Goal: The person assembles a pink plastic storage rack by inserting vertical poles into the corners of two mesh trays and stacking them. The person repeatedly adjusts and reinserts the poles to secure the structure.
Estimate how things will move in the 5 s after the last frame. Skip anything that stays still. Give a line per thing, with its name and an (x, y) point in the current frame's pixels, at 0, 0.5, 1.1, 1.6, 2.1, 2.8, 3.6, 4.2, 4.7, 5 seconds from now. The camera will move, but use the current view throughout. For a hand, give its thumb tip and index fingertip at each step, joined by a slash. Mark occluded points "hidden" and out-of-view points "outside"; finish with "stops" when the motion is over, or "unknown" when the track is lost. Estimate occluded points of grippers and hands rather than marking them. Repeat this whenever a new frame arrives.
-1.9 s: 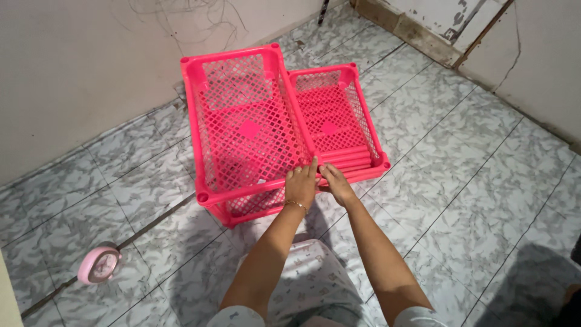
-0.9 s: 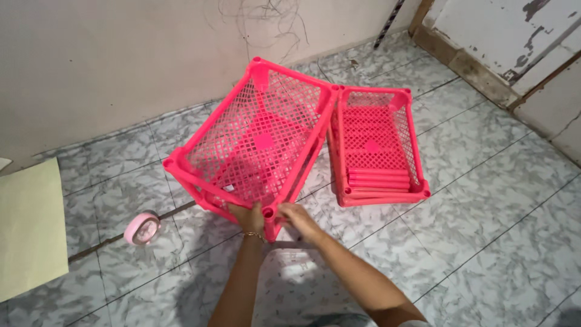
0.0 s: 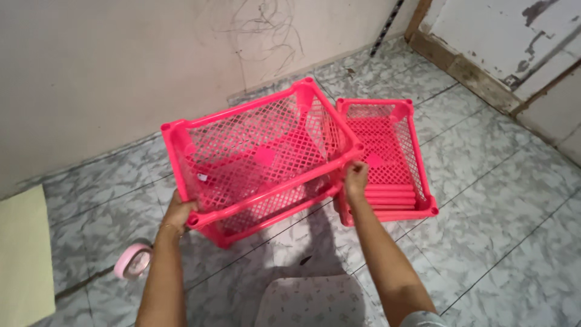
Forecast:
left hand: (197, 208)/(197, 189) (183, 196)/(188, 178) (226, 167)/(214, 147) (283, 194)/(239, 195) (247, 190)/(223, 173) (287, 239)/(280, 229) (285, 243)/(275, 238) (284, 248)/(273, 247) (272, 237)/(277, 234) (271, 239)/(276, 236)
right hand: (351, 162)/(354, 161) (339, 218)/(346, 207) (330, 235)/(334, 233) (352, 198)/(338, 199) (302, 243)/(295, 239) (289, 238)/(284, 230) (277, 249)/(279, 235) (279, 250)/(279, 230) (280, 245)/(281, 231) (278, 245)/(280, 230)

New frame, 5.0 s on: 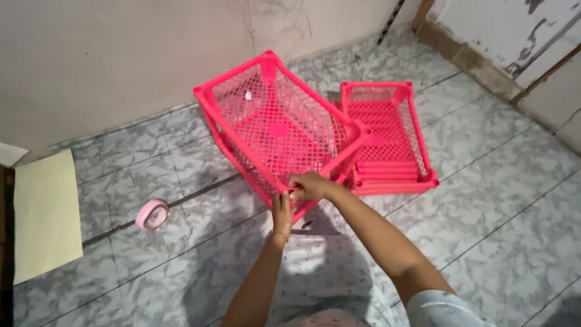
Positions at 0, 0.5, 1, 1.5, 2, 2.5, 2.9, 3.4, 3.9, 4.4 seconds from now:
pink two-tier mesh rack: (278, 133) (280, 131) (285, 132) (281, 132) (283, 128) (281, 131) (282, 130) (284, 126) (288, 119) (282, 119)
left hand: (285, 193)/(289, 192) (289, 191)/(277, 178) (238, 179)/(239, 169) (328, 188)/(325, 170) (331, 189)/(334, 169) (328, 186)/(332, 165) (332, 191)/(329, 164) (335, 188)/(328, 161) (335, 188)/(324, 167) (326, 200)/(316, 181)
right hand: (291, 197)/(292, 186) (358, 131)/(366, 123) (353, 165)/(354, 165) (335, 178)/(330, 179) (336, 175)/(328, 174) (334, 174)/(328, 176) (333, 170)/(328, 174) (361, 177)/(356, 182) (398, 172)/(402, 165) (401, 162)/(399, 152)

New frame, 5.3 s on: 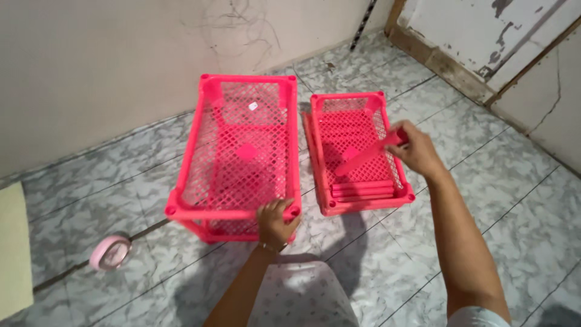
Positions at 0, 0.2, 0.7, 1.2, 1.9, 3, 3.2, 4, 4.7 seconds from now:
pink plastic pole: (369, 153) (343, 160) (309, 196) (305, 194) (301, 197) (303, 200) (306, 195) (304, 199) (305, 193)
right hand: (386, 149)/(392, 132) (372, 146)/(368, 115) (321, 177)/(311, 147) (309, 174)/(305, 149) (305, 174)/(298, 153) (305, 180)/(301, 158) (309, 175)/(318, 152) (299, 184)/(304, 153) (304, 172)/(319, 153)

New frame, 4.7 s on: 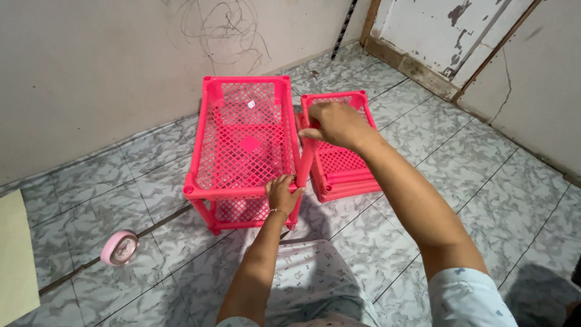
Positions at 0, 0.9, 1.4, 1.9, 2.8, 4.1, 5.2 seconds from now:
pink two-tier mesh rack: (246, 148) (246, 149) (246, 149) (246, 150) (244, 152) (264, 135) (263, 130)
pink plastic pole: (307, 155) (307, 156) (307, 156) (307, 157) (302, 159) (343, 132) (343, 132)
left hand: (303, 190)/(296, 179) (304, 190)/(296, 179) (304, 191)/(295, 180) (304, 191)/(296, 180) (276, 187)/(269, 173) (236, 203)/(219, 191) (239, 199)/(227, 186)
right hand: (306, 136)/(316, 121) (303, 143)/(300, 122) (304, 141)/(308, 124) (304, 138)/(313, 123) (306, 154)/(313, 131) (348, 178)/(347, 171) (357, 159)/(356, 157)

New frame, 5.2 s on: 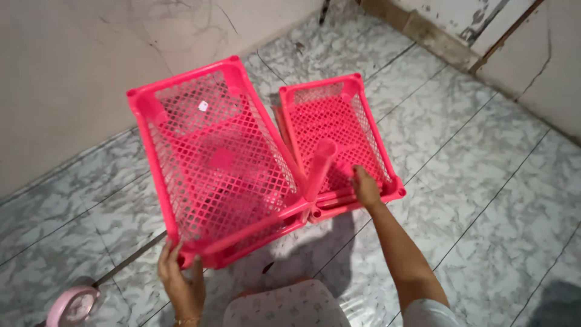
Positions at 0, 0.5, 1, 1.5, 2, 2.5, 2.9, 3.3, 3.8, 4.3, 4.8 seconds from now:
pink two-tier mesh rack: (222, 162) (215, 181) (209, 190) (217, 184) (220, 183) stops
pink plastic pole: (343, 193) (370, 195) (202, 198) (176, 207) (169, 218) (161, 231) (165, 233) (157, 242) (159, 242) (158, 247) (160, 247)
left hand: (198, 256)/(179, 242) (203, 261)/(185, 244) (196, 258)/(174, 238) (203, 245)/(187, 235) (207, 247)/(191, 235) stops
right hand: (353, 171)/(352, 167) (378, 177)/(373, 157) (190, 227)/(200, 222) (181, 233)/(185, 218) (171, 242)/(167, 208) (155, 249)/(148, 208) (160, 247)/(156, 212) (151, 254)/(142, 214) (153, 246)/(144, 203) (148, 254)/(141, 208) (153, 253)/(141, 216)

